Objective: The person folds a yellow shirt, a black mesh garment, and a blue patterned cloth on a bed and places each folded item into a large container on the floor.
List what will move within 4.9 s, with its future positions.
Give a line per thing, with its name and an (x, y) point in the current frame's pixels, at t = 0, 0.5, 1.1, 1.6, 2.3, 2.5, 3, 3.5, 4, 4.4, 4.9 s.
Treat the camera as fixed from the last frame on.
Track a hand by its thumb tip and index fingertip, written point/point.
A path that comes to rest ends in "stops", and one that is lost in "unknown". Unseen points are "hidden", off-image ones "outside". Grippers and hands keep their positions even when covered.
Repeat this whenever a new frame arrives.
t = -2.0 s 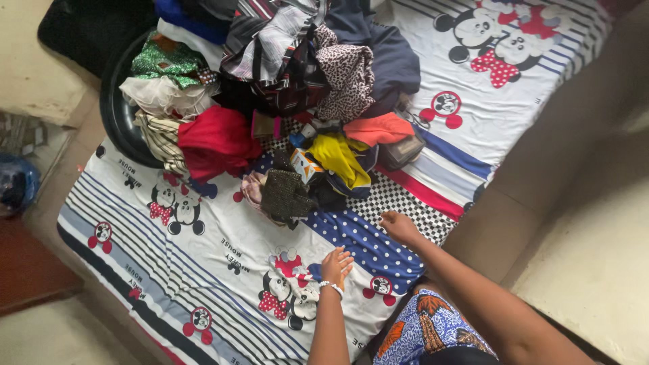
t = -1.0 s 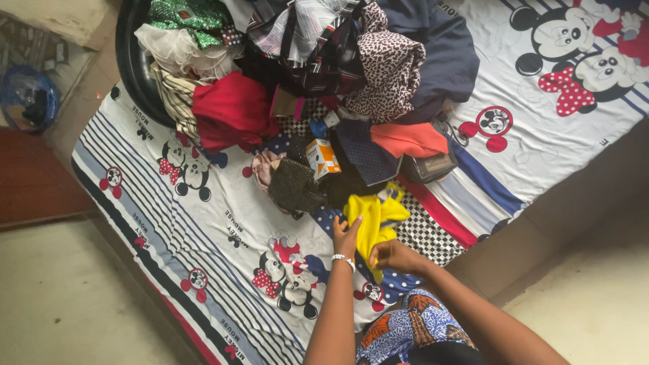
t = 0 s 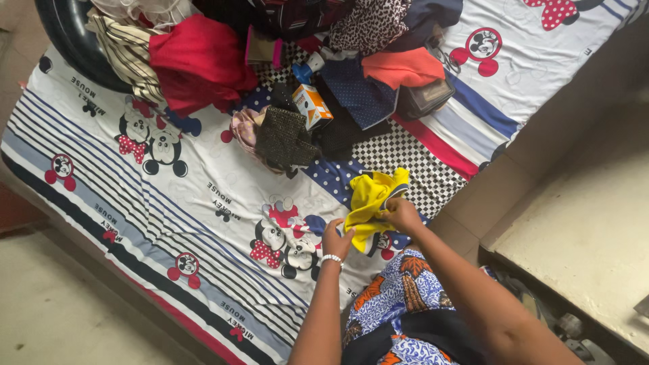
yellow shirt with navy trim: (373, 201) (360, 215) (321, 223) (319, 221) (313, 225) (313, 223) (334, 212) (310, 195) (326, 208) (334, 231) (326, 225)
left hand: (354, 230)/(342, 220) (317, 220)/(314, 220) (303, 258)/(291, 251) (356, 221)/(336, 218) (299, 254)/(298, 251) (315, 256)/(310, 247) (274, 251)/(273, 252) (193, 218)/(202, 208) (233, 260)/(233, 261) (270, 280)/(258, 287) (285, 213)/(277, 205)
right hand: (382, 217)/(388, 215) (411, 204)/(411, 205) (384, 216)/(396, 205) (346, 247)/(346, 236) (346, 204)/(341, 180) (350, 218)/(344, 192) (418, 179)/(413, 178) (438, 134)/(428, 131) (437, 194)/(436, 196) (436, 226)/(442, 226) (379, 163)/(378, 155)

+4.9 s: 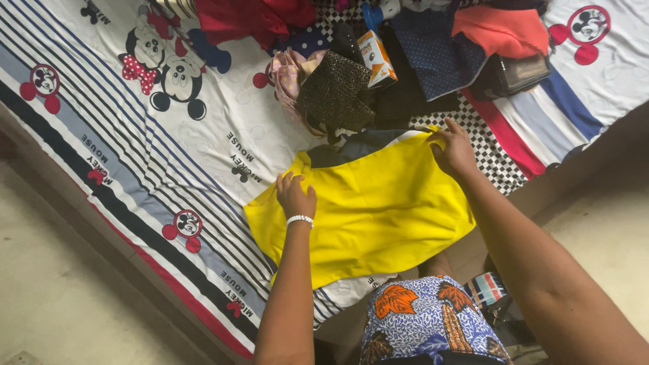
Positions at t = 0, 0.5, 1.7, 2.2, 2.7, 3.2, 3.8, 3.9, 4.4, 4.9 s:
yellow shirt with navy trim: (365, 210) (372, 202) (363, 174) (360, 185) (356, 208) (347, 159) (345, 159) (345, 159) (345, 166) (354, 206)
left hand: (311, 188)/(302, 178) (324, 162)/(315, 145) (284, 254)/(266, 258) (283, 280)/(284, 277) (203, 242)/(205, 234) (262, 220)/(234, 226) (237, 234)/(237, 226) (236, 233)/(239, 226) (245, 244)/(245, 238) (262, 293)/(265, 294)
right hand: (433, 144)/(434, 134) (452, 121)/(456, 109) (458, 211)/(466, 204) (467, 242)/(467, 243) (513, 145)/(503, 135) (445, 170)/(466, 155) (486, 131)/(479, 133) (485, 131)/(475, 131) (456, 174)/(452, 175) (467, 248)/(467, 244)

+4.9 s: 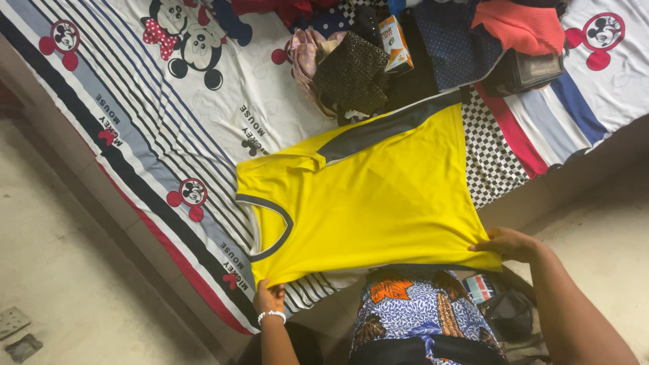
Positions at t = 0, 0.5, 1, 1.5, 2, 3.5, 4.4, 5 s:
yellow shirt with navy trim: (365, 198) (362, 159) (362, 152) (367, 153) (368, 142) (363, 139) (358, 140) (356, 150)
left hand: (265, 275)/(267, 276) (263, 196)/(266, 199) (323, 149)/(320, 153) (317, 136)/(307, 135) (329, 126)/(317, 129) (338, 163)/(327, 162) (325, 197)/(322, 195) (317, 200)/(313, 198)
right hand: (472, 247)/(471, 245) (470, 150)/(487, 146) (417, 128)/(423, 128) (456, 77)/(482, 71) (464, 58)/(471, 61) (459, 133)/(462, 125) (468, 157)/(465, 152) (462, 163)/(460, 157)

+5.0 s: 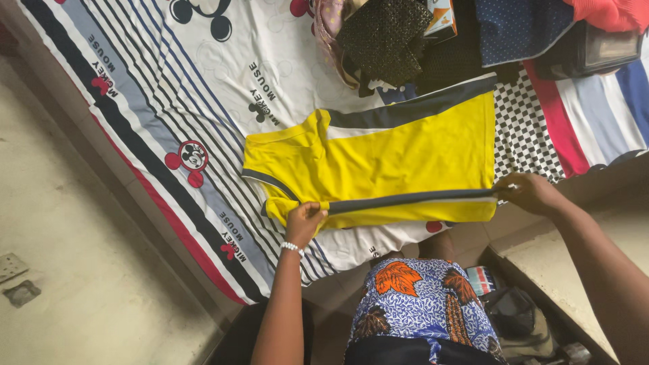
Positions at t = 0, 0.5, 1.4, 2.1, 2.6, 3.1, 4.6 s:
yellow shirt with navy trim: (377, 162) (377, 156) (378, 155) (374, 158) (383, 165) (385, 193) (361, 216)
left hand: (325, 213)/(321, 209) (285, 201)/(287, 193) (261, 184)/(257, 187) (319, 147)/(310, 130) (310, 148)/(308, 133) (291, 221)/(293, 211) (375, 207)/(379, 208)
right hand: (499, 196)/(496, 187) (484, 167)/(501, 170) (491, 157)/(500, 156) (473, 103)/(474, 76) (508, 120)/(509, 116) (513, 224)/(511, 214) (410, 245)/(416, 220)

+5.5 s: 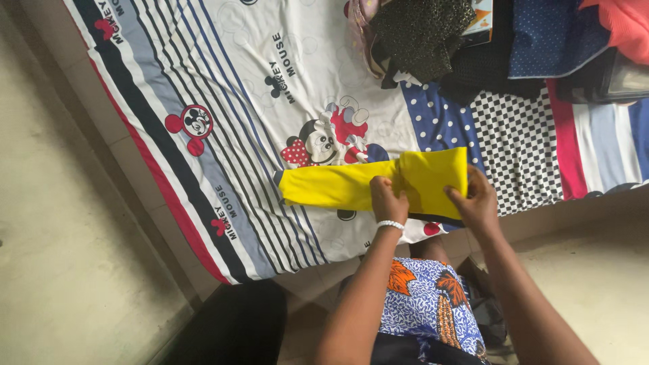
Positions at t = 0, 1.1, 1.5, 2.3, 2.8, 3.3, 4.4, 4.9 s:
yellow shirt with navy trim: (390, 184) (338, 168) (297, 169) (315, 194) (323, 234) (326, 358) outside outside
left hand: (400, 192)/(387, 185) (317, 179)/(312, 171) (253, 180)/(270, 179) (288, 208)/(285, 199) (300, 283)/(299, 271) outside outside outside
right hand: (447, 188)/(458, 167) (349, 181)/(363, 165) (270, 199)/(266, 173) (301, 199)/(305, 196) (326, 255)/(322, 250) outside outside outside

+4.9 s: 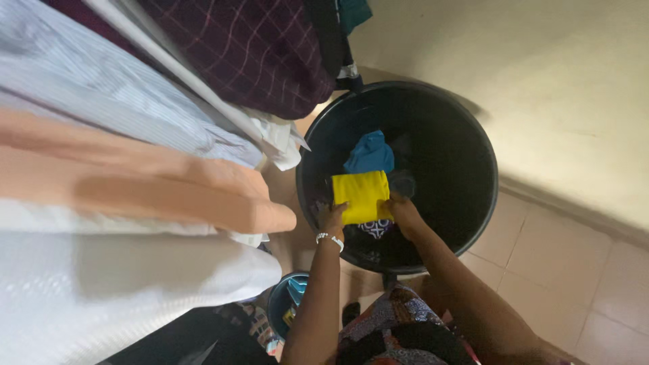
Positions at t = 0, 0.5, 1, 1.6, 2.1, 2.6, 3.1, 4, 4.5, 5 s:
yellow shirt with navy trim: (361, 197) (290, 165) (290, 165) (290, 165) hidden hidden hidden hidden hidden hidden
left hand: (348, 204)/(345, 200) (292, 194)/(291, 195) (245, 193)/(249, 195) (218, 298)/(218, 296) outside outside outside outside outside outside
right hand: (382, 204)/(376, 201) (326, 187)/(323, 186) (251, 193)/(248, 196) (220, 295)/(220, 301) outside outside outside outside outside outside

